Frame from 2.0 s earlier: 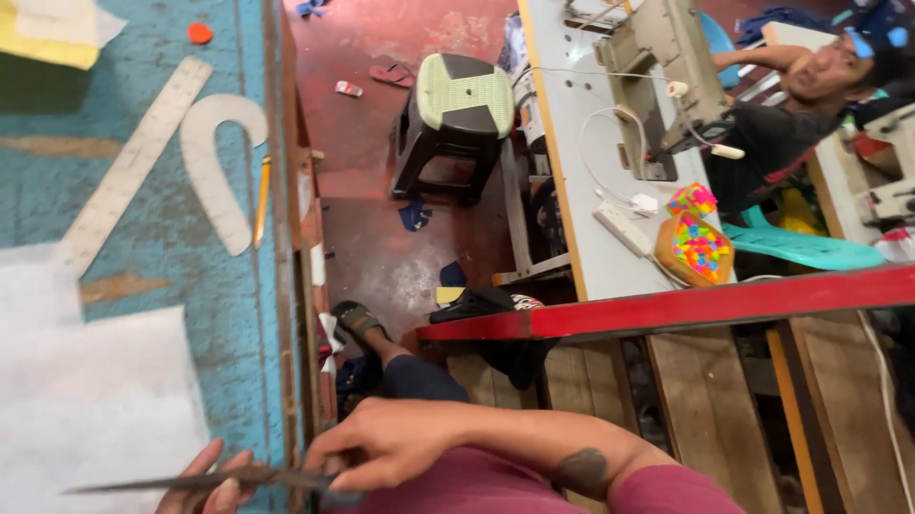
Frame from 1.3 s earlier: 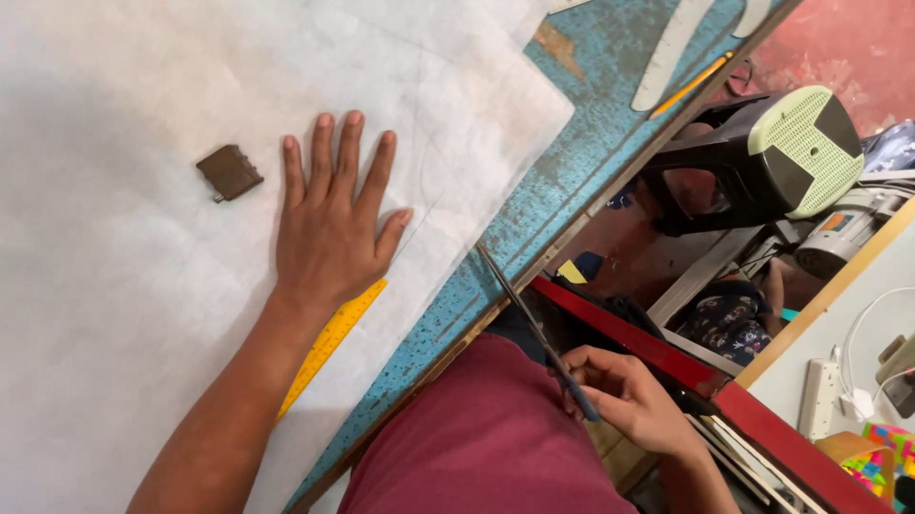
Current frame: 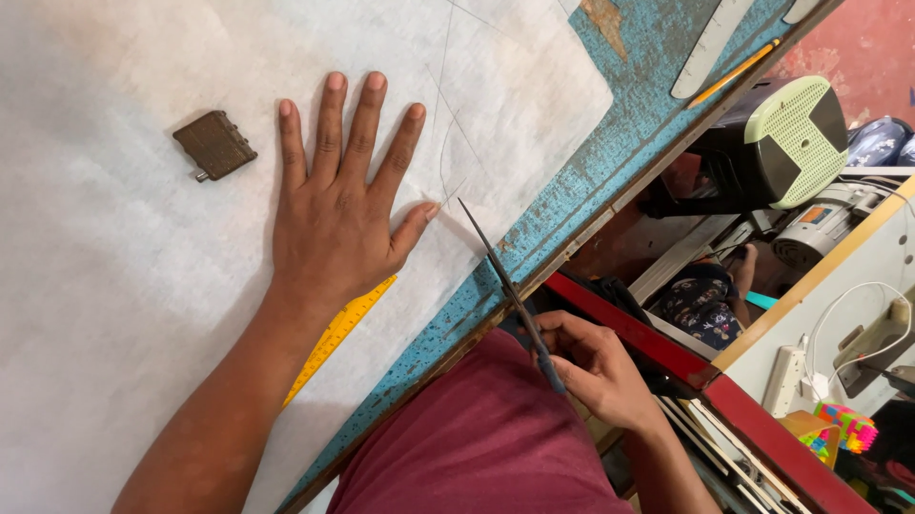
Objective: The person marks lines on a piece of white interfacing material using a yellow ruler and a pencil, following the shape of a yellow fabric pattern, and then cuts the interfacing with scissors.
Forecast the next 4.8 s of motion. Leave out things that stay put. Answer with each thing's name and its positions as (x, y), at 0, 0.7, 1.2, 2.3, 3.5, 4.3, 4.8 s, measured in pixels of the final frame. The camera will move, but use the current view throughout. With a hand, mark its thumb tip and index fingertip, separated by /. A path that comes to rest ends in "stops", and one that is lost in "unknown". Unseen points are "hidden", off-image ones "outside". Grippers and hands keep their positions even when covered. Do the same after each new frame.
large dark scissors: (515, 300) (514, 297) (515, 296) (496, 290) (467, 285) (477, 322) (480, 314)
left hand: (441, 199)/(421, 105) (439, 200)/(425, 105) (440, 200)/(430, 109) (438, 197)/(442, 116) (436, 197)/(439, 116) (418, 187)/(430, 112) (412, 183)/(430, 110)
right hand: (542, 356)/(521, 343) (544, 355)/(523, 343) (547, 353)/(523, 341) (517, 356)/(500, 342) (474, 351)/(462, 328) (493, 399)/(478, 381) (497, 379)/(477, 370)

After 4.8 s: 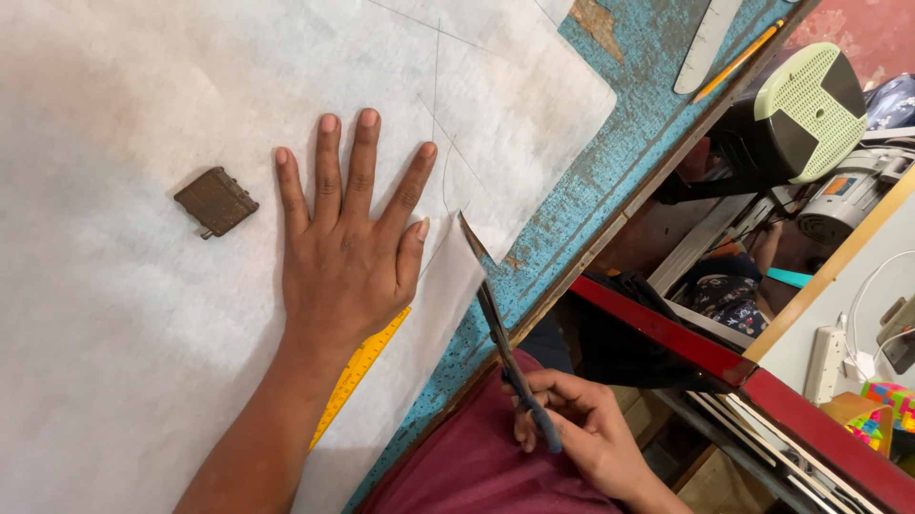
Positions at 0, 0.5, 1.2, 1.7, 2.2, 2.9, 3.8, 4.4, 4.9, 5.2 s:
large dark scissors: (502, 337) (490, 308) (480, 315) (468, 324) (458, 333) (441, 281) (448, 271) (520, 241) (517, 218) (516, 213)
left hand: (420, 215)/(431, 142) (420, 213)/(433, 142) (422, 215)/(433, 142) (424, 216)/(433, 141) (424, 213)/(434, 141) (426, 210)/(433, 139) (429, 209)/(436, 136) (419, 196)/(416, 131) (422, 151)/(407, 59) (421, 148)/(409, 56)
right hand: (527, 404)/(505, 394) (509, 373)/(487, 356) (486, 364)/(471, 346) (471, 370)/(452, 355) (456, 365)/(441, 353) (438, 355)/(420, 342) (442, 340)/(429, 327) (550, 303)/(533, 301) (556, 281)/(536, 277) (554, 277)/(536, 278)

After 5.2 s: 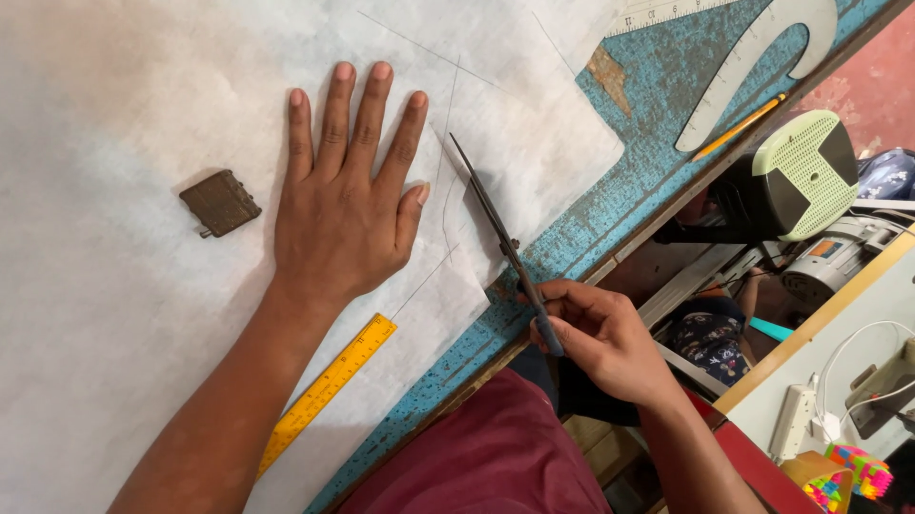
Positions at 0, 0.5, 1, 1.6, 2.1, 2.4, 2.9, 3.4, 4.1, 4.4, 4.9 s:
large dark scissors: (509, 248) (506, 252) (474, 256) (440, 251) (439, 222) (441, 220) (448, 195) (480, 191) (728, 216) (714, 112) (644, 45)
left hand: (426, 177)/(424, 93) (426, 178)/(429, 95) (426, 178)/(434, 94) (425, 178)/(430, 94) (422, 179)/(430, 92) (425, 179)/(429, 93) (426, 175)/(432, 90) (431, 179)/(441, 93) (434, 189)/(436, 103) (515, 111)/(440, 84) (517, 117)/(433, 47)
right hand: (538, 316)/(521, 313) (535, 321)/(516, 312) (484, 335)/(469, 322) (434, 321)/(420, 311) (426, 292)/(415, 282) (427, 291)/(418, 279) (435, 267)/(422, 256) (475, 264)/(458, 249) (791, 270)/(744, 248) (779, 136)/(729, 144) (727, 35)/(691, 65)

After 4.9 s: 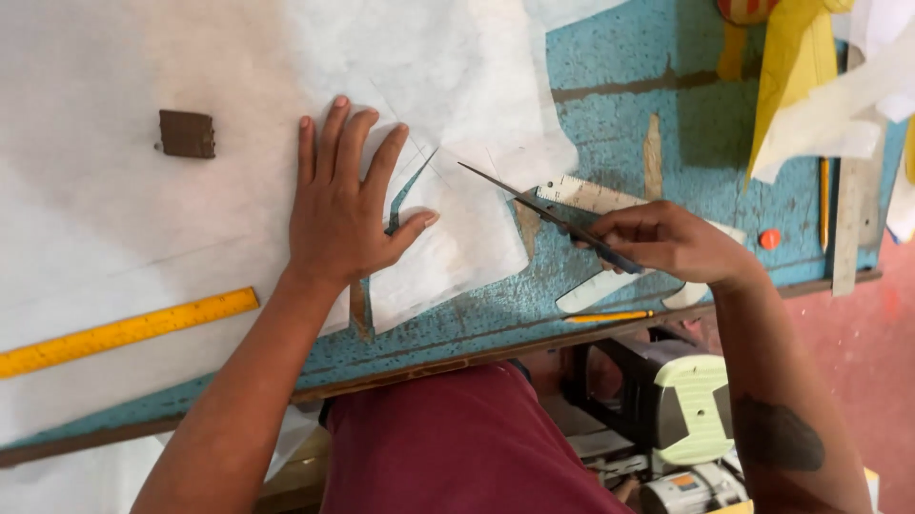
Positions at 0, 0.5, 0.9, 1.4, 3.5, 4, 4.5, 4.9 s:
large dark scissors: (552, 217) (534, 198) (532, 198) (528, 198) (663, 144) (663, 144) hidden hidden
yellow ruler: (122, 333) (122, 333) (122, 333) (122, 333) hidden hidden (357, 161) (351, 176)
yellow pencil: (609, 317) (609, 317) (609, 317) (609, 317) (609, 317) (575, 318) (536, 355) (435, 276)
right hand: (607, 244)/(584, 251) (592, 222)/(572, 233) (587, 224)/(565, 232) (585, 236)/(563, 240) (597, 319)/(613, 310) (566, 313)/(587, 314) (530, 378)/(544, 353) (432, 293)/(441, 270)

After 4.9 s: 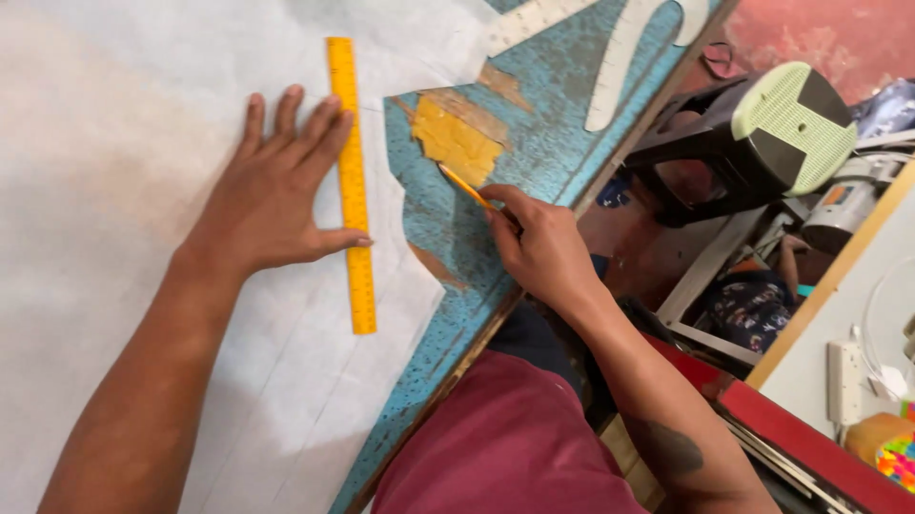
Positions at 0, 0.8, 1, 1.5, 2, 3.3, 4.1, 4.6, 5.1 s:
yellow ruler: (352, 186) (346, 173) (347, 171) (348, 176) (343, 177) (329, 183) (358, 247) stops
yellow pencil: (479, 198) (408, 134) (405, 134) (414, 190) (427, 181) (488, 236) (418, 250) (415, 235) (424, 254)
left hand: (367, 241)/(348, 110) (374, 238)/(354, 103) (374, 236)/(356, 104) (375, 236)/(357, 107) (395, 228)/(322, 108) (357, 221)/(322, 86) (373, 307)/(369, 181) (371, 306)/(373, 183) (381, 305)/(371, 183)
right hand: (488, 213)/(479, 192) (425, 151)/(415, 126) (422, 148)/(412, 125) (438, 201)/(415, 180) (451, 183)/(425, 168) (514, 246)/(495, 230) (433, 262)/(427, 243) (433, 248)/(423, 226) (445, 265)/(426, 243)

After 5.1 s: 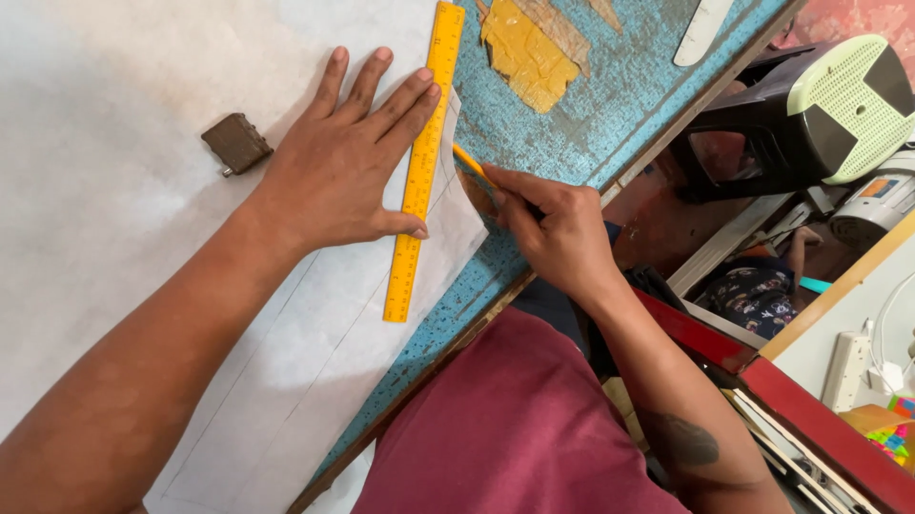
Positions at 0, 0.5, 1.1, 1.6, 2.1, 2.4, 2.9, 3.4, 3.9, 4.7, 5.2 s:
yellow ruler: (423, 163) (428, 163) (428, 164) (420, 155) (408, 167) (389, 207) (357, 282) (366, 275) (365, 274) (297, 377) (296, 379)
yellow pencil: (490, 178) (494, 185) (504, 190) (508, 184) (524, 205) (529, 249) (483, 297) (472, 263) (461, 270) (410, 352) hidden
left hand: (425, 234)/(435, 88) (446, 235)/(428, 86) (465, 230)/(406, 93) (466, 206)/(375, 82) (437, 227)/(383, 79) (381, 276)/(399, 137) (327, 329)/(396, 225) (341, 327)/(407, 218) (339, 324)/(408, 215) (266, 430)/(329, 335) (267, 436)/(325, 337)
right hand: (505, 196)/(486, 169) (514, 199)/(490, 177) (526, 196)/(497, 183) (530, 192)/(499, 179) (546, 215)/(518, 195) (538, 263)/(523, 238) (485, 303)/(478, 278) (469, 267)/(470, 236) (460, 276)/(455, 257) (408, 360)/(412, 337) (353, 428)/(370, 458)

